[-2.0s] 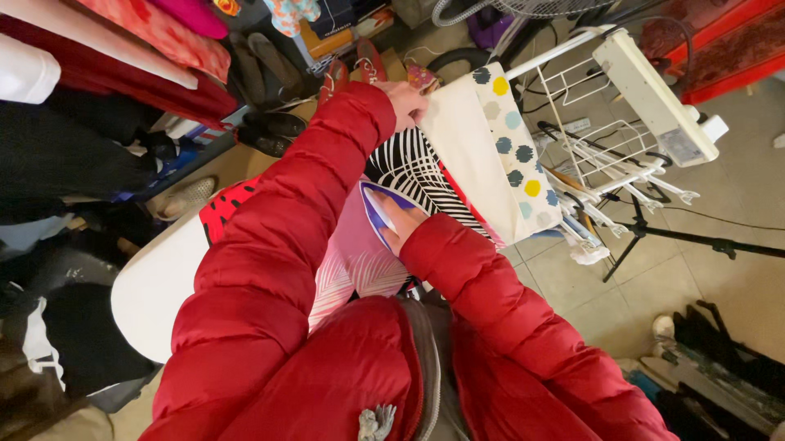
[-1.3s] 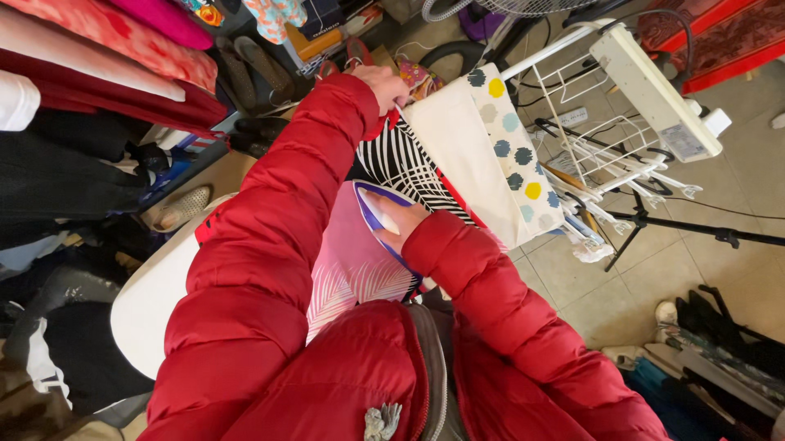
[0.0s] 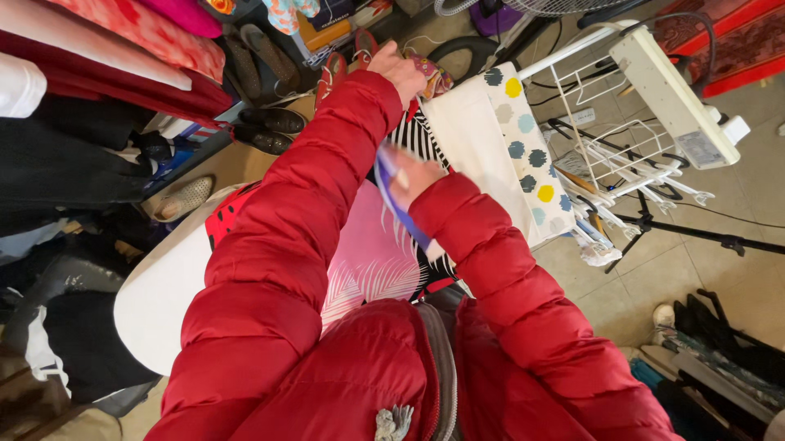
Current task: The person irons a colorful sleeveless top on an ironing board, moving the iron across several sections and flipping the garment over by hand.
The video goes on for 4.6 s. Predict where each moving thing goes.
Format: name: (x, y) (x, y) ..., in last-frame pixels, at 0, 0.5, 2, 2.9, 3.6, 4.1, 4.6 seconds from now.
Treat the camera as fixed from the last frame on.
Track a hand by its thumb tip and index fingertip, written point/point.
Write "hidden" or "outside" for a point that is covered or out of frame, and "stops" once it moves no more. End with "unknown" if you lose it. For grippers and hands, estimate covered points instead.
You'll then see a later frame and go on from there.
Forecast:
purple and white iron: (405, 196) (399, 200) (405, 187) (404, 199) (410, 194) (407, 244) (407, 190)
pink, red and black leaf-print sleeveless top: (358, 239) (352, 237) (335, 226) stops
left hand: (401, 92)/(407, 102) (404, 57)/(396, 68) (256, 348)/(254, 350) (257, 345)/(255, 349) (257, 348)/(255, 351) (256, 345)/(255, 345) (259, 342)/(257, 343)
right hand: (394, 180)/(384, 142) (387, 184)/(373, 150) (382, 158)/(377, 130) (376, 180)/(370, 148) (387, 166)/(383, 137) (397, 243)/(387, 198) (392, 176)/(386, 139)

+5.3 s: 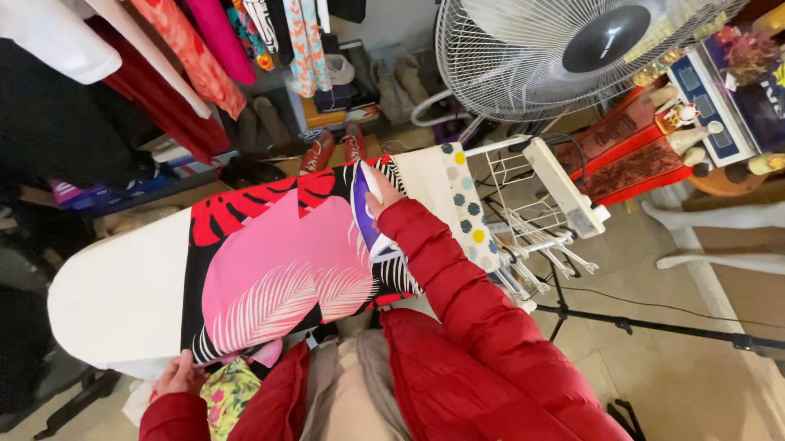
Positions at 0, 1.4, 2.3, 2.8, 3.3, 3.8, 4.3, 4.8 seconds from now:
right hand: (370, 192)/(371, 166) (361, 193)/(360, 167) (360, 198)/(360, 172) (361, 190)/(357, 163) (362, 187)/(363, 163) (364, 182)/(368, 160) (363, 188)/(361, 163) (357, 197)/(355, 170)

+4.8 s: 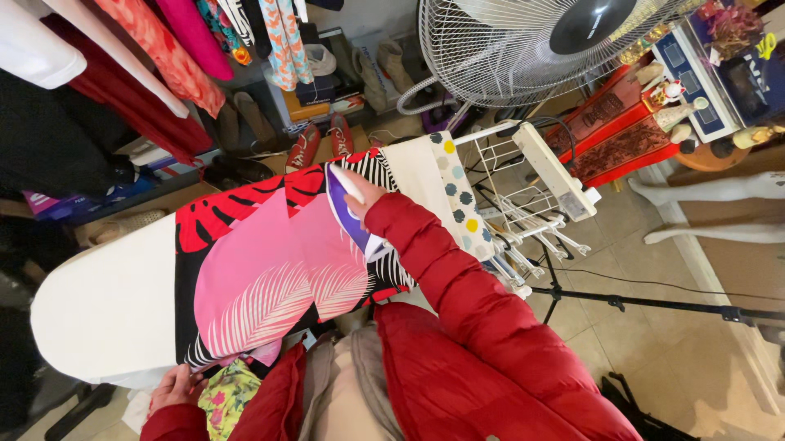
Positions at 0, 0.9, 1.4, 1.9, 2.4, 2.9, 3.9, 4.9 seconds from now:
purple and white iron: (355, 212) (337, 262) (306, 282) (245, 276) (237, 262) (247, 236) (242, 245) (226, 267)
pink, red and black leaf-print sleeveless top: (290, 251) (287, 256) (268, 261) (276, 246) (264, 244) (283, 239) (281, 239) (294, 238)
left hand: (189, 367)/(192, 366) (195, 349)/(191, 357) (169, 267)/(164, 273) (198, 211)/(193, 217) (203, 204)/(196, 212) (206, 192)/(203, 198) (199, 190)/(198, 200) (194, 189)/(196, 197)
right hand: (347, 196)/(343, 168) (336, 259)/(317, 234) (304, 278)/(278, 256) (246, 278)/(223, 254) (237, 258)/(219, 236) (237, 232)/(221, 203) (223, 239)/(210, 219) (210, 270)/(188, 262)

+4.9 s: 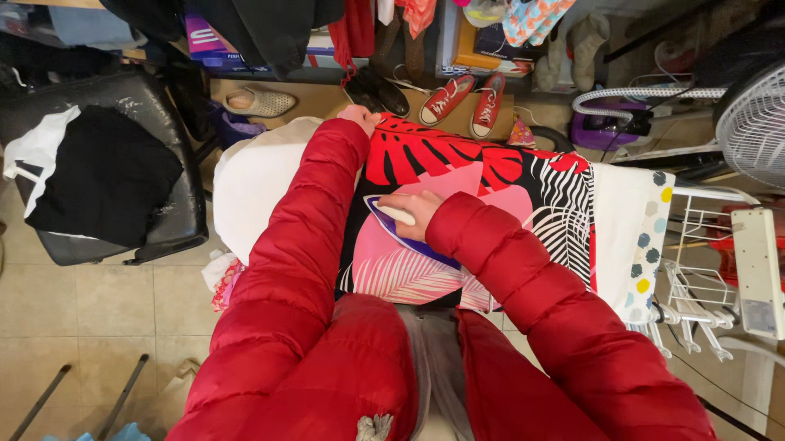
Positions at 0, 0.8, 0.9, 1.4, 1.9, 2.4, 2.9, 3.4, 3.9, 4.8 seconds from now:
purple and white iron: (411, 228) (424, 209) (437, 192) (446, 193) (445, 256) (521, 324) (608, 359) (728, 360) (757, 310) (718, 277)
pink, red and black leaf-print sleeveless top: (461, 216) (463, 215) (462, 215) (464, 217) (465, 226) (465, 226) (457, 227) (455, 229) (451, 222) (511, 268)
left hand: (380, 116)/(375, 124) (377, 116)/(372, 124) (378, 116)/(371, 122) (378, 116)/(371, 123) (356, 121)/(347, 127) (335, 263)/(313, 258) (333, 295)/(315, 276) (323, 281)/(315, 289) (333, 295)/(325, 296) outside
right hand: (397, 224)/(375, 203) (412, 199)/(400, 171) (425, 176)/(421, 143) (437, 170)/(433, 140) (445, 260)/(436, 222) (524, 336)/(534, 320) (626, 372)/(637, 361) (750, 372)/(761, 361) (781, 298)/outside (736, 254)/(741, 244)

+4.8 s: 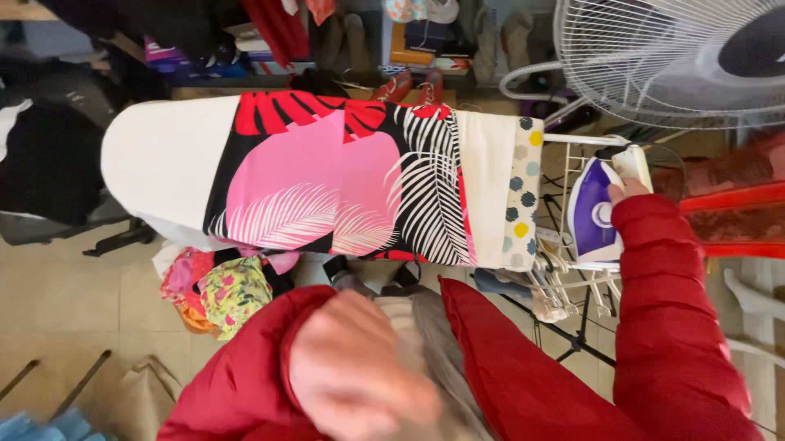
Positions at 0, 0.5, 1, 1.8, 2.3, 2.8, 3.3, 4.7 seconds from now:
pink, red and black leaf-print sleeveless top: (340, 180) (340, 180) (333, 172) (338, 173) (340, 173) (336, 178) (341, 197) (355, 176)
left hand: (372, 389)/(378, 385) outside outside/(176, 403) (202, 219)/(189, 223) (224, 225)/(207, 228) (198, 223)/(199, 233) (199, 265)/(199, 275) (283, 131)/(267, 110)
right hand: (609, 186)/(621, 180) (559, 195)/(569, 179) (465, 222)/(477, 216) (458, 234)/(475, 237) (469, 232)/(472, 245) (474, 249)/(473, 260) (486, 280)/(486, 282) (452, 158)/(464, 159)

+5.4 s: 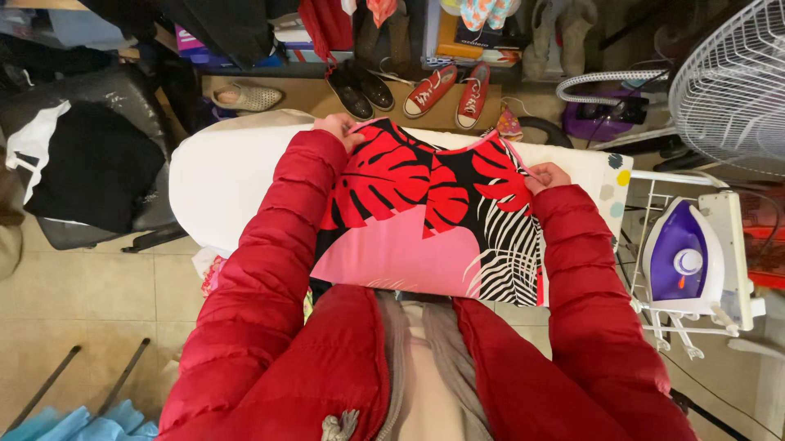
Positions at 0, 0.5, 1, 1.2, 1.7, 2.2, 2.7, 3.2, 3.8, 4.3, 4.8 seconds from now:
purple and white iron: (683, 255) (683, 255) (683, 255) (683, 255) (683, 255) (683, 255) (683, 255) (683, 255) (683, 255) (678, 260) (704, 290)
pink, red and black leaf-print sleeveless top: (429, 217) (429, 216) (426, 219) (422, 220) (425, 217) (424, 214) (423, 214) (423, 215) (420, 208) (418, 209) (412, 206)
left hand: (361, 139)/(356, 129) (361, 123)/(355, 123) (359, 142)/(336, 140) (328, 209)/(305, 211) (299, 254)/(292, 252) (301, 270)/(286, 263) (297, 266)/(295, 265) (293, 265)/(289, 262) (295, 268)/(290, 262) stops
right hand: (522, 179)/(526, 172) (514, 157)/(524, 168) (516, 177)/(533, 174) (530, 240)/(542, 244) (541, 288)/(546, 286) (541, 302)/(546, 297) (522, 304)/(536, 297) (532, 309)/(538, 300) (710, 304)/(704, 298) (693, 266)/(726, 261) (723, 309)/(748, 308)

